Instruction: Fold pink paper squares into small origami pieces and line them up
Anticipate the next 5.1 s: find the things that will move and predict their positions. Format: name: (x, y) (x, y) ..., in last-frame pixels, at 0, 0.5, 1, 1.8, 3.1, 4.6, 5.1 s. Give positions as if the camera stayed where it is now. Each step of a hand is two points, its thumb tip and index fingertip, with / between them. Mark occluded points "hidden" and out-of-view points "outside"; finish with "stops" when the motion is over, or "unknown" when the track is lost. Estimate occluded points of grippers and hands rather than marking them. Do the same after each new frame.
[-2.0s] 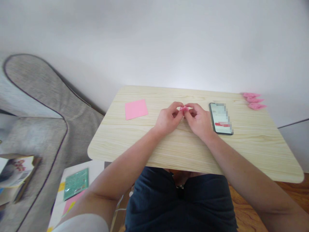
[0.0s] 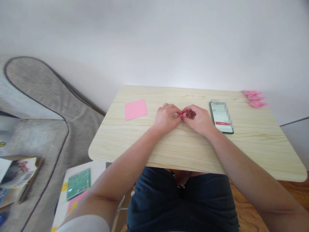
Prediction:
left hand: (180, 116)/(182, 116) (181, 117)/(182, 117) (181, 117)/(182, 115) (180, 110)/(179, 107) (184, 112)/(182, 113) stops
right hand: (182, 117)/(182, 114) (184, 118)/(184, 117) (184, 117)/(186, 118) (185, 111)/(185, 109) (183, 111)/(185, 114) (186, 112)/(186, 112) (187, 111)/(186, 112)

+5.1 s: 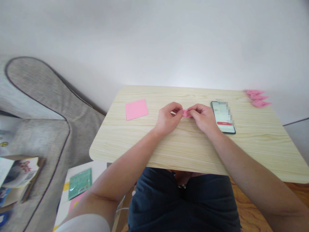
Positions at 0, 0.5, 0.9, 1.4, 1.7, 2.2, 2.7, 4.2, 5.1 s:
partly folded pink origami paper: (186, 113) (185, 114) (185, 113) (184, 118) (185, 115) (186, 115) (186, 115) (187, 108) (183, 108)
right hand: (189, 111)/(187, 112) (187, 112)/(187, 113) (187, 111)/(187, 112) (185, 114)/(185, 118) (187, 112)/(186, 116) (186, 112)/(187, 117) (185, 112)/(185, 113) (194, 107)/(194, 110) (187, 110)/(187, 112)

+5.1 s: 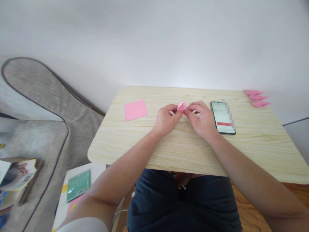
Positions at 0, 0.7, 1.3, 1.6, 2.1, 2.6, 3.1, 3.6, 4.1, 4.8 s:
partly folded pink origami paper: (182, 108) (182, 108) (181, 109) (183, 111) (182, 113) (183, 117) (185, 115) stops
left hand: (183, 110)/(184, 111) (182, 111)/(184, 112) (180, 112)/(183, 113) (182, 112)/(185, 112) (185, 115)/(185, 117) (183, 115)/(182, 120) (186, 111)/(184, 118) (186, 111)/(185, 115) (183, 115)/(189, 117) (182, 115)/(184, 121)
right hand: (187, 111)/(186, 112) (186, 111)/(184, 112) (186, 112)/(183, 111) (190, 111)/(184, 109) (186, 112)/(183, 109) (185, 113)/(186, 105) (186, 112)/(186, 109) (188, 110)/(190, 110) (187, 113)/(185, 111) (186, 112)/(184, 113)

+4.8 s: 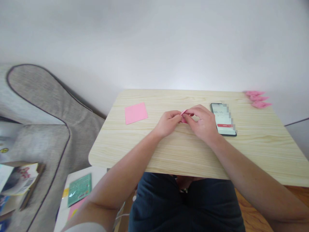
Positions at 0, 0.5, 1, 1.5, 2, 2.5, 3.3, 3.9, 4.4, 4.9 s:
left hand: (182, 117)/(184, 123) (184, 117)/(187, 121) (186, 115)/(186, 112) (182, 116)/(186, 112) (181, 116)/(185, 114) (183, 117)/(184, 112) (182, 117)/(185, 115) (180, 115)/(181, 115) (178, 121)/(182, 121) (177, 122)/(180, 120)
right hand: (186, 114)/(184, 115) (187, 114)/(186, 114) (186, 115)/(186, 118) (185, 115)/(185, 117) (185, 115)/(185, 115) (185, 115)/(184, 115) (184, 115)/(183, 115) (188, 119)/(185, 111) (184, 121)/(182, 121) (186, 122)/(182, 122)

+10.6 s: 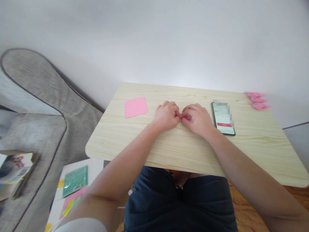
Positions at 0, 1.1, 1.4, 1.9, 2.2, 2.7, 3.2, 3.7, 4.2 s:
left hand: (178, 116)/(178, 118) (178, 116)/(179, 118) (174, 117)/(179, 115) (174, 118)/(179, 119) (174, 118)/(178, 118) (176, 118)/(178, 118) (176, 117)/(177, 118) (172, 112)/(176, 113) (175, 110)/(180, 113)
right hand: (183, 118)/(182, 119) (184, 118)/(183, 119) (181, 117)/(182, 118) (180, 118)/(180, 119) (180, 118)/(180, 121) (181, 120)/(180, 121) (181, 120)/(180, 118) (188, 112)/(186, 111) (185, 116)/(183, 112)

